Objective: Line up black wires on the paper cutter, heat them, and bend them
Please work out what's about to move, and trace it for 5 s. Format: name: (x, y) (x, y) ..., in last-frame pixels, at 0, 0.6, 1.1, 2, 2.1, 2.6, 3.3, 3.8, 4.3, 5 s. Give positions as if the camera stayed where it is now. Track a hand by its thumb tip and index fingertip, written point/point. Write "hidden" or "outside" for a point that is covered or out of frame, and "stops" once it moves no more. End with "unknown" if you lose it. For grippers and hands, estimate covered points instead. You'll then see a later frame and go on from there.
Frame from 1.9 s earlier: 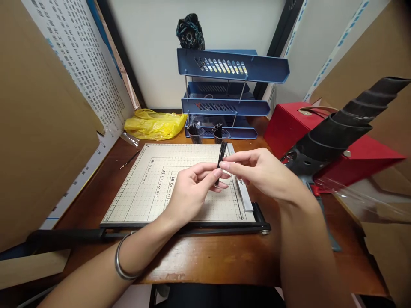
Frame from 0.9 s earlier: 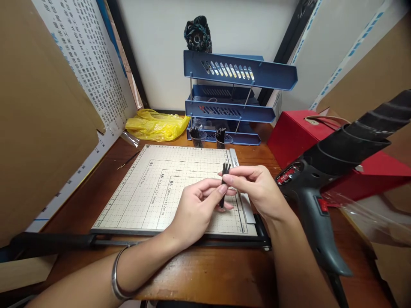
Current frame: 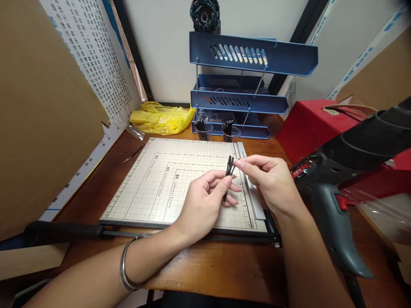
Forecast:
left hand: (234, 178)/(236, 181) (235, 177)/(236, 181) (235, 178)/(236, 183) (237, 179)/(241, 184) (239, 182)/(248, 193) (241, 183)/(249, 188) (247, 190)/(253, 201) (249, 191)/(252, 200) (248, 190)/(251, 204) (247, 187)/(252, 191)
right hand: (234, 162)/(233, 168) (232, 164)/(231, 166) (234, 162)/(232, 167) (228, 177)/(234, 180) (228, 179)/(234, 181) (225, 180)/(227, 192) (226, 171)/(233, 194) (226, 173)/(231, 192) (225, 173)/(212, 179) (226, 174)/(213, 183)

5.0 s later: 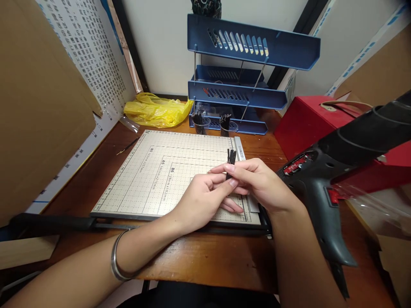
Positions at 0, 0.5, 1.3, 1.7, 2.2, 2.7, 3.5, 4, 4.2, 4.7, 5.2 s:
left hand: (243, 180)/(248, 185) (244, 180)/(247, 186) (240, 175)/(247, 178) (238, 175)/(246, 175) (238, 173)/(246, 175) (243, 173)/(244, 179) (242, 174)/(243, 174) (241, 172)/(244, 176) (240, 171)/(245, 178) (241, 176)/(245, 185) (242, 178)/(245, 193)
right hand: (223, 167)/(209, 176) (222, 167)/(210, 173) (224, 166)/(217, 164) (224, 170)/(226, 165) (225, 167)/(227, 164) (224, 169)/(228, 162) (225, 165)/(229, 162) (225, 164)/(230, 168) (224, 165)/(229, 172) (223, 169)/(224, 175) (224, 171)/(222, 170)

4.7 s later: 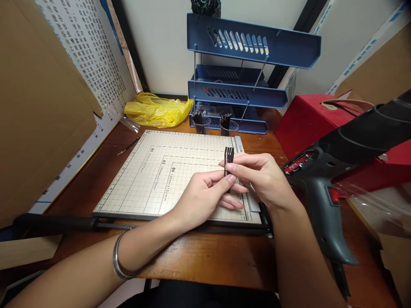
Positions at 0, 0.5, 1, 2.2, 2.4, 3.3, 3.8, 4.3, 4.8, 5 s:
left hand: (241, 175)/(246, 184) (242, 178)/(246, 192) (242, 176)/(247, 182) (243, 173)/(235, 179) (244, 173)/(235, 179) (242, 175)/(236, 177) (241, 175)/(245, 176) stops
right hand: (224, 168)/(225, 174) (225, 171)/(222, 170) (227, 166)/(230, 175) (226, 166)/(232, 175) (226, 164)/(232, 174) (226, 164)/(233, 172) (225, 170)/(228, 175) (226, 165)/(228, 169) (232, 155)/(233, 155) (234, 155)/(235, 154)

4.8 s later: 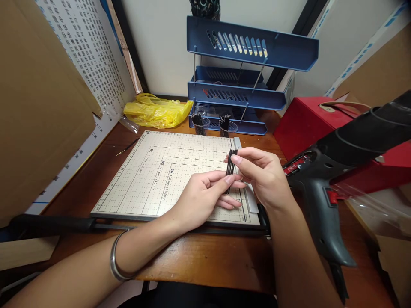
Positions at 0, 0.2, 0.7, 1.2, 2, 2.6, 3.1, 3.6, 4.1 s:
right hand: (230, 157)/(232, 157) (232, 156)/(234, 156) (231, 156)/(230, 160) (226, 162)/(227, 175) (234, 155)/(232, 152) (235, 157)/(236, 146) stops

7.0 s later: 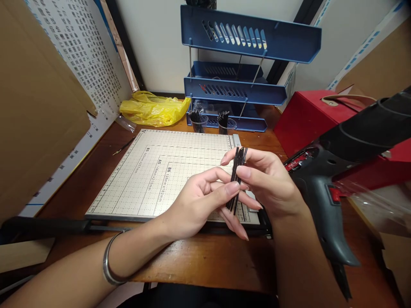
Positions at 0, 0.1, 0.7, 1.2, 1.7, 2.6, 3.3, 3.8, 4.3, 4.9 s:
bundle of black wires: (236, 179) (237, 179) (231, 170) (229, 169) (228, 167) (220, 161) (220, 160) (221, 159) (222, 162) (225, 165)
left hand: (241, 184)/(238, 192) (242, 184)/(239, 193) (237, 173)/(238, 182) (236, 172)/(236, 175) (235, 171)/(233, 172) (227, 164)/(228, 162) (226, 166)/(229, 161) (228, 166)/(227, 163) (229, 167)/(227, 164) (233, 171)/(231, 169)
right hand: (233, 170)/(234, 173) (233, 170)/(234, 173) (226, 162)/(230, 165) (225, 162)/(231, 168) (223, 161)/(231, 167) (224, 157)/(223, 157) (223, 159)/(222, 158) (221, 159)/(225, 159) (225, 153)/(226, 160) (230, 152)/(230, 165)

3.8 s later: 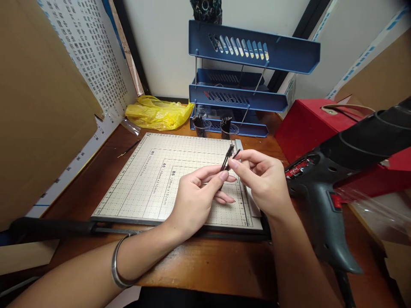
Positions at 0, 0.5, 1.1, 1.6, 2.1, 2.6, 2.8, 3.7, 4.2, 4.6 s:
bundle of black wires: (225, 164) (226, 167) (230, 170) (237, 173) (228, 169) (228, 167) (228, 168) (228, 168) (219, 162) (216, 160)
single black wire: hidden hidden hidden (277, 154) (230, 120) (225, 128) hidden hidden hidden hidden
left hand: (233, 171)/(231, 168) (234, 173)/(231, 169) (238, 177)/(236, 174) (242, 183)/(240, 181) (233, 174)/(230, 174) (232, 172)/(228, 174) (231, 173)/(228, 174) (231, 173)/(230, 173) (222, 163)/(221, 167) (219, 161)/(220, 165)
right hand: (227, 164)/(230, 164) (230, 159)/(231, 166) (236, 158)/(235, 170) (289, 145)/(283, 151) (233, 112)/(231, 114) (226, 124)/(226, 125) (231, 109)/(231, 112) (225, 117)/(225, 117) (231, 119)/(230, 122) (227, 135)/(225, 139)

